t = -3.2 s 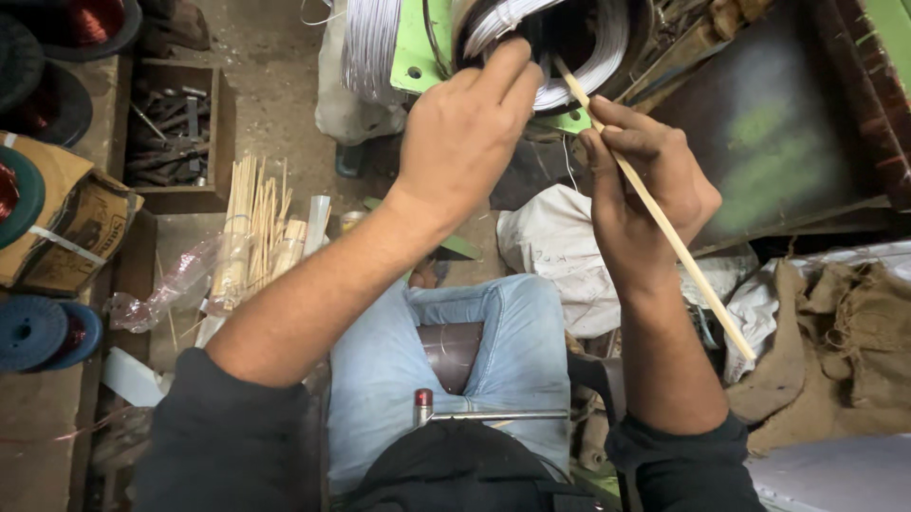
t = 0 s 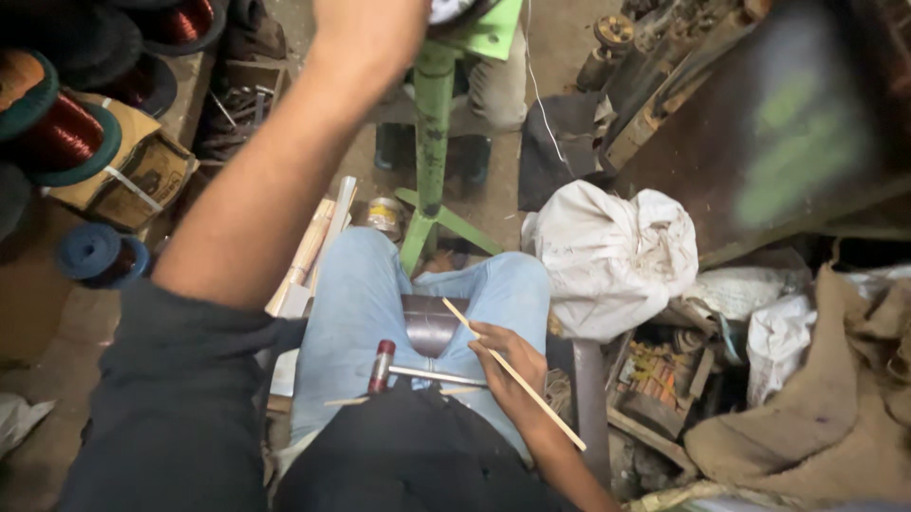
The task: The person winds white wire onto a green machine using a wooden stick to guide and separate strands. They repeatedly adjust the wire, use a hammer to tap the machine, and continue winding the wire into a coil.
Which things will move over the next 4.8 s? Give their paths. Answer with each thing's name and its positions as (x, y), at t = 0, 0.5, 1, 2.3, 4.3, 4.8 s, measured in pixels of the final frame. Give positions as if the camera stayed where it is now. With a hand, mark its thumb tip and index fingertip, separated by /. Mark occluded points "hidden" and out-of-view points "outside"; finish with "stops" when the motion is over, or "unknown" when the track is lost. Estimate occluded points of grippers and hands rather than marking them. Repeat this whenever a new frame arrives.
long wooden stick: (514, 374) (539, 327) (543, 296) (529, 115) (475, 117) (477, 102)
right hand: (473, 343)/(485, 340) (496, 290)/(510, 288) (505, 256)/(517, 251) (475, 47)/(493, 37) (455, 36)/(467, 47) (453, 30)/(462, 21)

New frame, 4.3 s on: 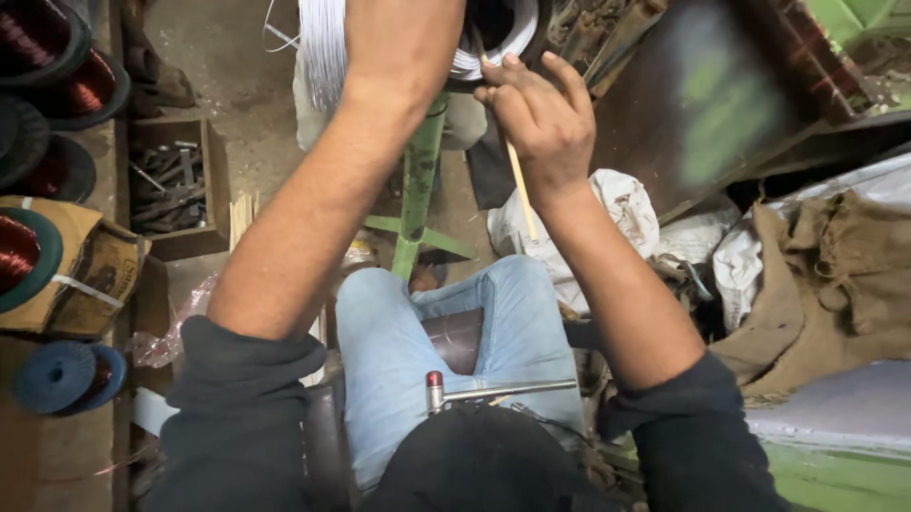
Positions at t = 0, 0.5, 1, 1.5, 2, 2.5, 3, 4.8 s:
long wooden stick: (512, 156) (518, 147) (637, 302) (587, 157) (523, 126) (499, 111) (486, 96) (506, 400)
right hand: (482, 88)/(497, 96) (479, 82)/(490, 75) (561, 241)/(595, 246) (550, 130)/(583, 127) (507, 104)/(527, 107) (490, 71)/(496, 64) (492, 69)/(494, 61) (500, 383)/(487, 363)

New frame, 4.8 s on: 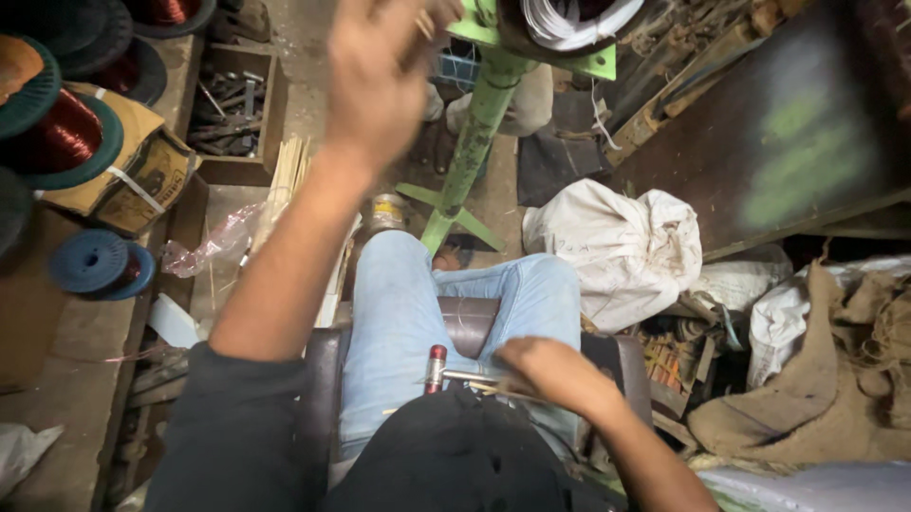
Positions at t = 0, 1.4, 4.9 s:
long wooden stick: (512, 393) (535, 369) (621, 261)
right hand: (508, 376)/(499, 353) (617, 102)/(610, 93) (609, 186)/(612, 177)

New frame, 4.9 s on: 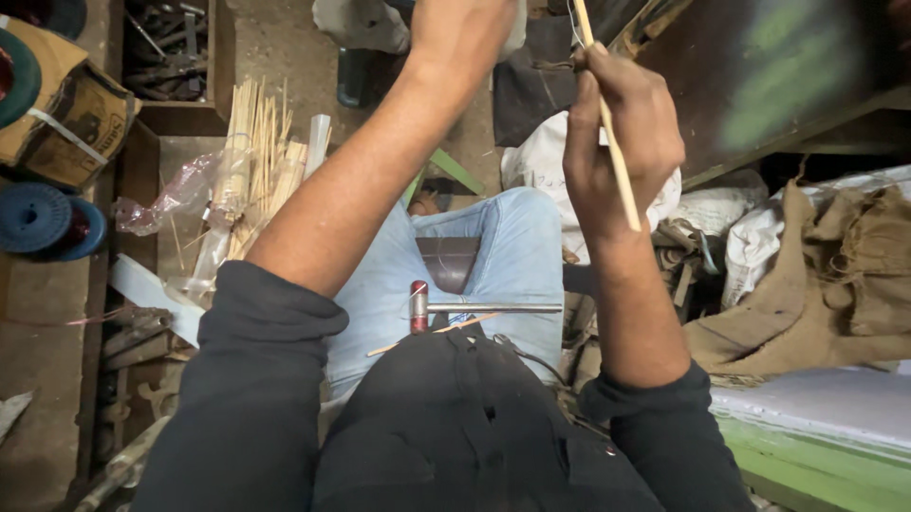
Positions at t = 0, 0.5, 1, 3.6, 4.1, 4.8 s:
long wooden stick: (606, 117) (579, 52) (647, 155) (519, 319) (516, 329) (516, 329)
red-tipped metal hammer: (473, 307) (473, 307) (473, 307) (473, 307) (465, 304) (643, 89)
right hand: (590, 69)/(593, 54) outside (582, 118)/(591, 107) (483, 325)/(485, 314) (485, 319)/(486, 308) (620, 179)/(636, 136)

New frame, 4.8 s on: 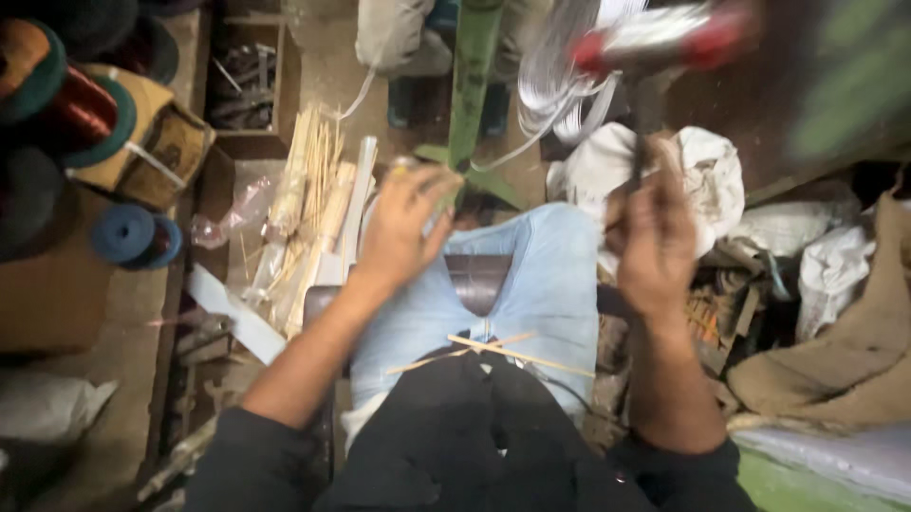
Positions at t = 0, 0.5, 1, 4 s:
red-tipped metal hammer: (648, 107) (642, 45) outside (540, 255)
left hand: (450, 207)/(457, 176) (468, 41)/outside (477, 10)/outside outside
right hand: (635, 200)/(651, 154) (624, 30)/outside (618, 51)/outside (552, 281)/(553, 252)

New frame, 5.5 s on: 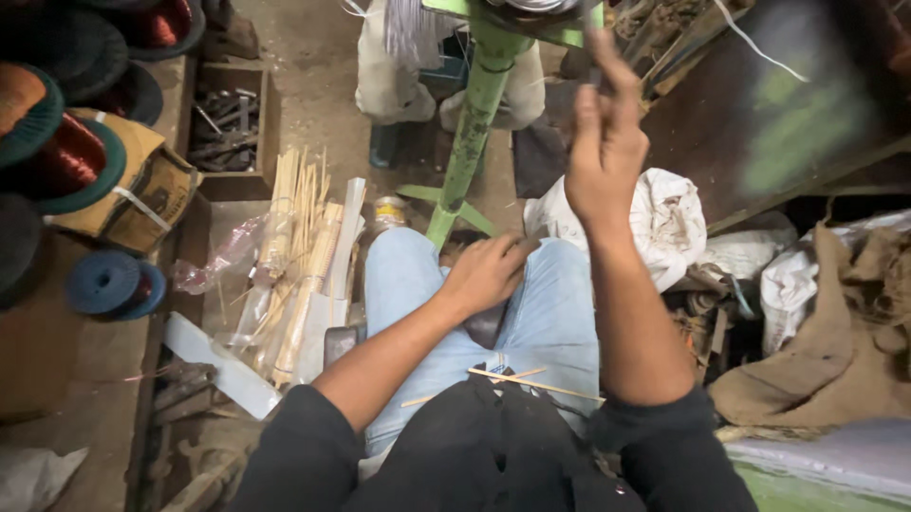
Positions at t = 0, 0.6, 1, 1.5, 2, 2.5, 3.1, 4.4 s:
red-tipped metal hammer: (604, 71) hidden hidden hidden (651, 31) (589, 60) (626, 193) (522, 294)
left hand: (521, 266)/(531, 240) (515, 262)/(528, 235) (514, 257)/(524, 235) (513, 258)/(524, 236) (513, 259)/(523, 236) (511, 257)/(514, 237) (516, 210)/(517, 185) unknown
right hand: (585, 93)/(613, 48) (648, 79)/(647, 37) (729, 46)/(713, 34) (710, 50)/(692, 44) (700, 83)/(688, 43) (624, 98)/(645, 48) (627, 241)/(638, 206) (541, 322)/(535, 298)

